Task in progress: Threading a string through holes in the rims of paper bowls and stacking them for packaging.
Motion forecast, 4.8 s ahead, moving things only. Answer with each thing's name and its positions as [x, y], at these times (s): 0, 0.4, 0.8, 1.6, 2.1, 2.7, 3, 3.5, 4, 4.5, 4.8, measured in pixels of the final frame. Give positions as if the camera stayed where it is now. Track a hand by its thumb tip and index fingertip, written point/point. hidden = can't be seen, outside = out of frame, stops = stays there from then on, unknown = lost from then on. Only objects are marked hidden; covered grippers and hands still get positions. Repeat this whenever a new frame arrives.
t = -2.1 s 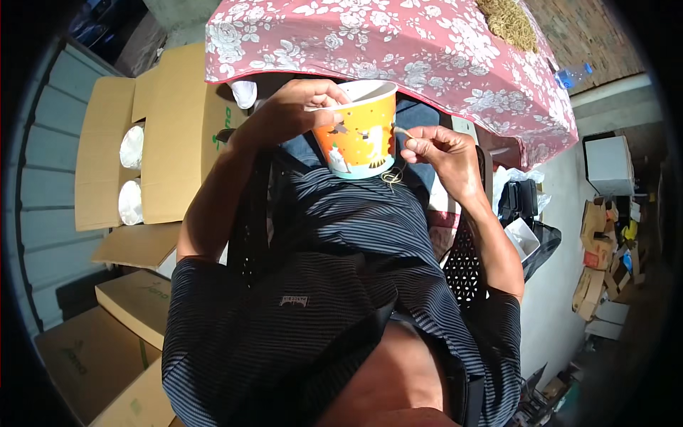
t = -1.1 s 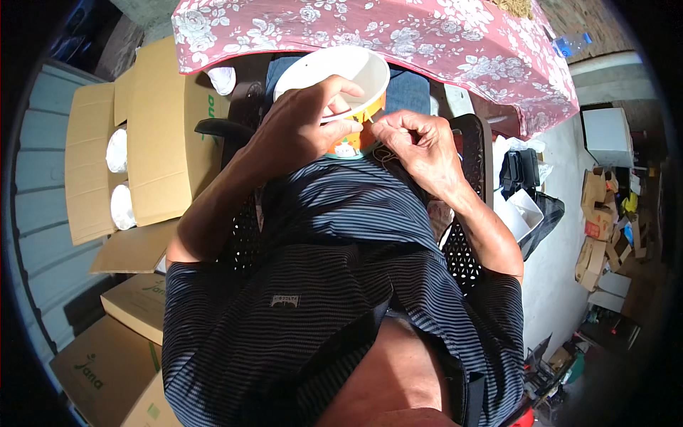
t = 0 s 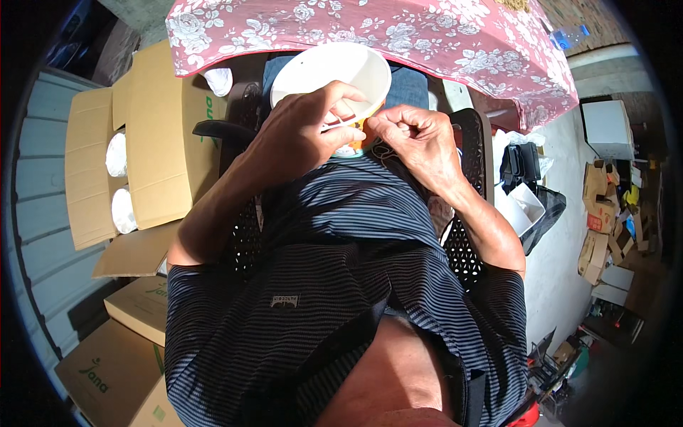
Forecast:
orange printed paper bowl: [334, 94] [335, 93] [332, 93] [338, 93] [343, 90] [359, 92] [375, 92] [367, 92] stops
tan twine string: [384, 152] [384, 154] [382, 154] [385, 151] [383, 146] [411, 143] [435, 127] [418, 131] [421, 138] [420, 137] [413, 138]
left hand: [361, 134]/[358, 100] [356, 119]/[361, 102] [360, 119]/[363, 116] [366, 105]/[367, 105] [376, 111]/[376, 104] [423, 121]/[417, 126] [423, 140]/[416, 143] [416, 121]/[410, 129] [420, 140]/[425, 129] [416, 129]/[415, 125] [413, 132]/[416, 130]
right hand: [375, 124]/[372, 128] [374, 126]/[372, 132] [376, 130]/[376, 135] [377, 128]/[369, 126] [379, 124]/[372, 125] [453, 141]/[450, 116] [468, 124]/[451, 123] [421, 141]/[426, 134] [425, 144]/[421, 150] [434, 139]/[422, 141] [419, 141]/[415, 134]

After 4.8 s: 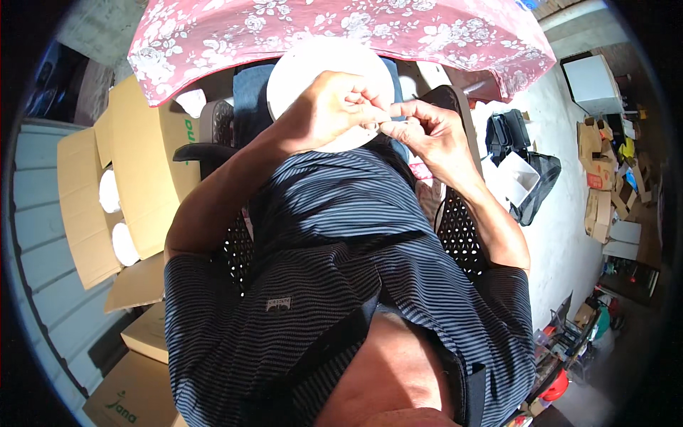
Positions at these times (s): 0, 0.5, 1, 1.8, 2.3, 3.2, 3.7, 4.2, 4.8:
orange printed paper bowl: [330, 92] [327, 93] [326, 92] [324, 92] [327, 96] [326, 97] [322, 94] [311, 87] [314, 86]
left hand: [379, 118]/[383, 117] [377, 111]/[375, 111] [373, 113]/[377, 113] [380, 118]/[379, 122] [376, 125]/[375, 134] [375, 107]/[380, 103] [369, 101]/[373, 94] [361, 95]/[369, 92] [372, 104]/[381, 91]
right hand: [388, 126]/[384, 120] [386, 127]/[385, 122] [386, 129]/[386, 126] [390, 123]/[389, 125] [389, 122]/[389, 125] [389, 124]/[394, 113] [395, 128]/[397, 131] [409, 123]/[409, 133] [415, 118]/[411, 129]

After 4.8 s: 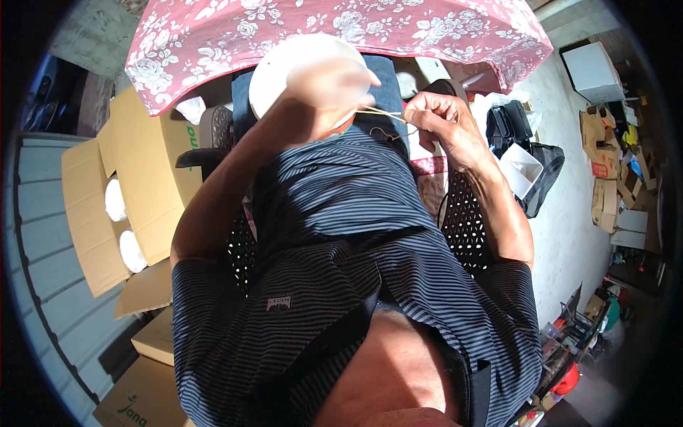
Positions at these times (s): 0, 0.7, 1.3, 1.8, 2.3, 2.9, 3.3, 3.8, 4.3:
orange printed paper bowl: [307, 88] [369, 85] [370, 83] [377, 86] [359, 88] [281, 89] [296, 82] [299, 83] [304, 82]
tan twine string: [386, 115] [437, 114] [441, 121] [459, 104] [439, 92] [342, 103] [352, 98] [377, 85] [383, 86]
left hand: [365, 102]/[374, 88] [371, 124]/[375, 111] [420, 125]/[420, 118] [384, 126]/[382, 120] [278, 100]/[306, 106] [341, 98]/[349, 80] [348, 115]/[351, 114] [338, 119]/[341, 116] [353, 135]/[347, 132]
right hand: [410, 114]/[407, 125] [455, 107]/[452, 127] [453, 109]/[445, 125] [505, 88]/[495, 103] [460, 83]/[457, 63] [344, 137]/[325, 120] [374, 103]/[350, 84] [419, 67]/[408, 53] [442, 45]/[421, 38]

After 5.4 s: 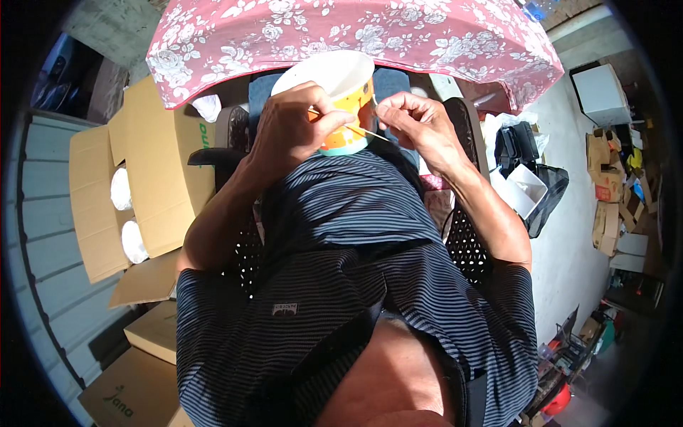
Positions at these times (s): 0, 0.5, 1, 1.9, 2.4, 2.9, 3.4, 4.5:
orange printed paper bowl: [331, 101] [336, 105] [342, 107] [336, 103] [320, 102] [336, 109] [339, 139] [346, 144]
tan twine string: [369, 132] [360, 144] [362, 148] [359, 153] [358, 161] [357, 166] [395, 91] [400, 97]
left hand: [346, 125]/[330, 114] [330, 110]/[330, 108] [341, 121]/[332, 119] [337, 109]/[349, 103] [353, 125]/[360, 118] [325, 87]/[329, 90] [409, 57]/[397, 60] [405, 83]/[392, 91]
right hand: [380, 109]/[378, 116] [372, 121]/[367, 129] [371, 119]/[366, 129] [368, 123]/[367, 134] [368, 130]/[370, 143] [398, 116]/[385, 133] [420, 96]/[403, 112] [402, 106]/[404, 102]

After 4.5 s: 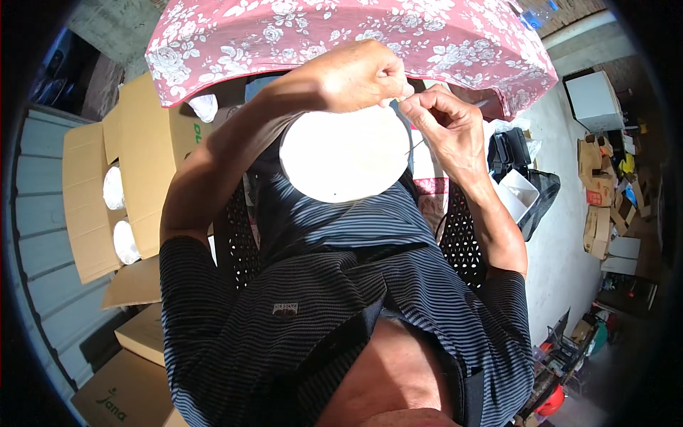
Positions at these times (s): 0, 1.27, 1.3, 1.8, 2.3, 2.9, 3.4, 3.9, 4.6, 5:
orange printed paper bowl: [345, 147] [350, 142] [350, 142] [351, 144] [353, 145] [349, 139] [351, 140] [357, 140] [371, 141] [366, 128]
tan twine string: [399, 102] [388, 103] [389, 103] [389, 96] [389, 104] [391, 103] [396, 92] [407, 91] [430, 87] [426, 128]
left hand: [405, 90]/[392, 96] [385, 97]/[385, 94] [384, 96]/[384, 93] [385, 93]/[385, 86] [382, 98]/[384, 91] [383, 95]/[379, 93] [373, 88]/[381, 76] [396, 103]/[403, 80] [378, 89]/[379, 82] [361, 77]/[366, 62]
right hand: [401, 112]/[403, 108] [393, 110]/[391, 107] [392, 110]/[390, 107] [390, 108]/[391, 105] [394, 110]/[397, 109] [390, 113]/[392, 109] [418, 101]/[409, 104] [437, 88]/[426, 89] [480, 98]/[464, 102] [428, 86]/[426, 91]

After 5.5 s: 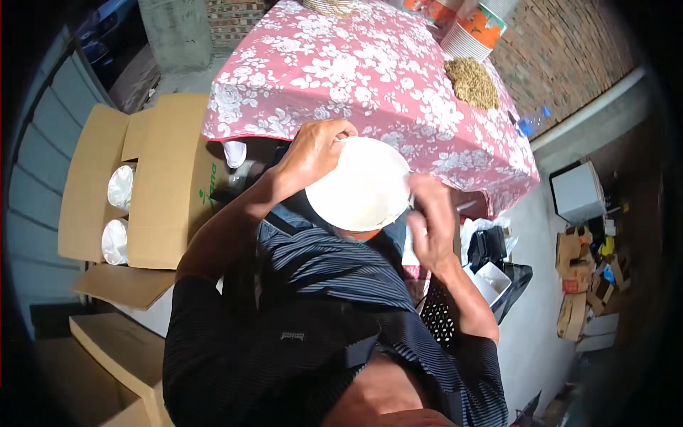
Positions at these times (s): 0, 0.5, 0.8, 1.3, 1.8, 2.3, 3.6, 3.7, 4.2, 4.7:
orange printed paper bowl: [359, 187] outside outside outside outside outside stops
tan twine string: [411, 203] [359, 20] outside outside outside stops
orange printed paper bowl: [482, 26] [482, 26] [482, 26] [482, 26] [482, 26] [479, 23] hidden hidden [410, 40] [414, 40]
left hand: [342, 140]/[351, 130] [253, 61]/[249, 53] [271, 58]/[266, 44] outside outside [448, 34]/[457, 33] [482, 37]/[477, 21] [469, 13]/outside [410, 23]/[412, 18] [414, 53]/[420, 48]
right hand: [400, 213]/[407, 186] outside outside outside outside [490, 16]/[491, 16] [563, 2]/outside [533, 0]/[526, 1] [430, 81]/[424, 90] [462, 114]/[459, 106]

